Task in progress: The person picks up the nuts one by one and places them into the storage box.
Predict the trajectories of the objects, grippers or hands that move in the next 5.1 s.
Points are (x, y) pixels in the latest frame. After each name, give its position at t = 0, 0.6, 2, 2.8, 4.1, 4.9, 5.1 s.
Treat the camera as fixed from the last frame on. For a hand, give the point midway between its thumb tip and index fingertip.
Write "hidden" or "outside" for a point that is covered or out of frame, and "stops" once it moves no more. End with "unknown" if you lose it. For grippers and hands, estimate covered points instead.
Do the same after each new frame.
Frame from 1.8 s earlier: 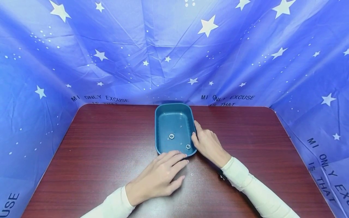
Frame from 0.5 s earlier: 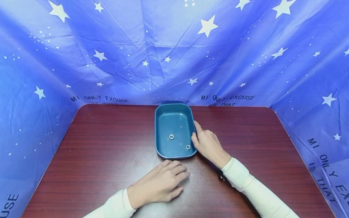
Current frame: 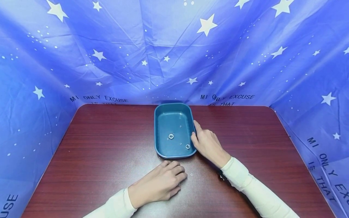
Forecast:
left hand: (188, 183) (186, 184) (181, 184) (181, 185) (183, 182) (184, 178) (183, 174)

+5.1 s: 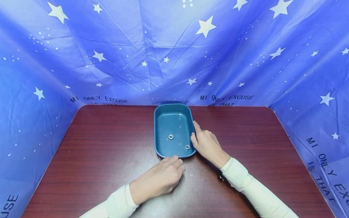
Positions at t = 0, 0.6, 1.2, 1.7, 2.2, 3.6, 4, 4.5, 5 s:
left hand: (183, 175) (182, 173) (180, 163) (178, 158) (177, 155) (175, 145) (174, 142) (173, 139) (173, 137)

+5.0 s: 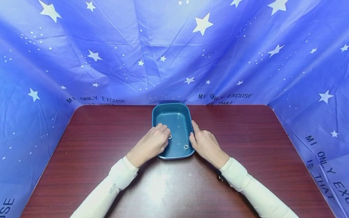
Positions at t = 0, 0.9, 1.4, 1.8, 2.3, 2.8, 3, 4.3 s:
left hand: (172, 137) (168, 132) (162, 127) (158, 124) stops
right hand: (196, 127) (196, 127) (196, 127) (196, 127) (196, 128) (195, 131) (195, 133) (196, 145)

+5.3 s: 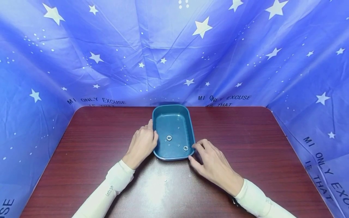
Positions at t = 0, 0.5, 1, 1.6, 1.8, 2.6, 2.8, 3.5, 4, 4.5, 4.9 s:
right hand: (196, 153) (196, 155) (195, 157) (195, 164) (194, 165) (194, 173) (194, 174) (194, 177) stops

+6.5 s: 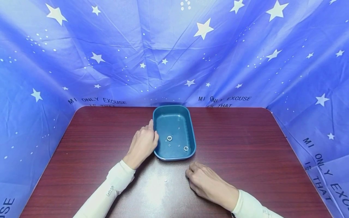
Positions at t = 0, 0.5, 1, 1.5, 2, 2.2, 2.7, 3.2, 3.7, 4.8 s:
small silver nut: (189, 177) (189, 174) (188, 173) (189, 168) (189, 161) (189, 157) (188, 148) (187, 143) (185, 138) (182, 134)
left hand: (158, 126) (158, 126) (158, 126) (157, 126) (157, 134) stops
right hand: (196, 179) (196, 177) (195, 174) (196, 168) (196, 161) (196, 158) (194, 149) (192, 144) (191, 140) (188, 135)

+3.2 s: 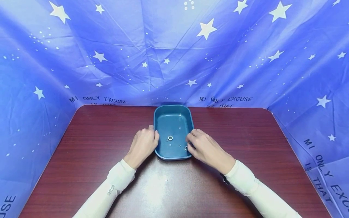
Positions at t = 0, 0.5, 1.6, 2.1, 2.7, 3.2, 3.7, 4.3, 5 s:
small silver nut: (188, 142) (186, 138) (183, 134) (182, 133) (181, 132) (178, 143) stops
right hand: (193, 144) (192, 140) (190, 135) (188, 133) (187, 133) (189, 129) (192, 125) (196, 123) (198, 130)

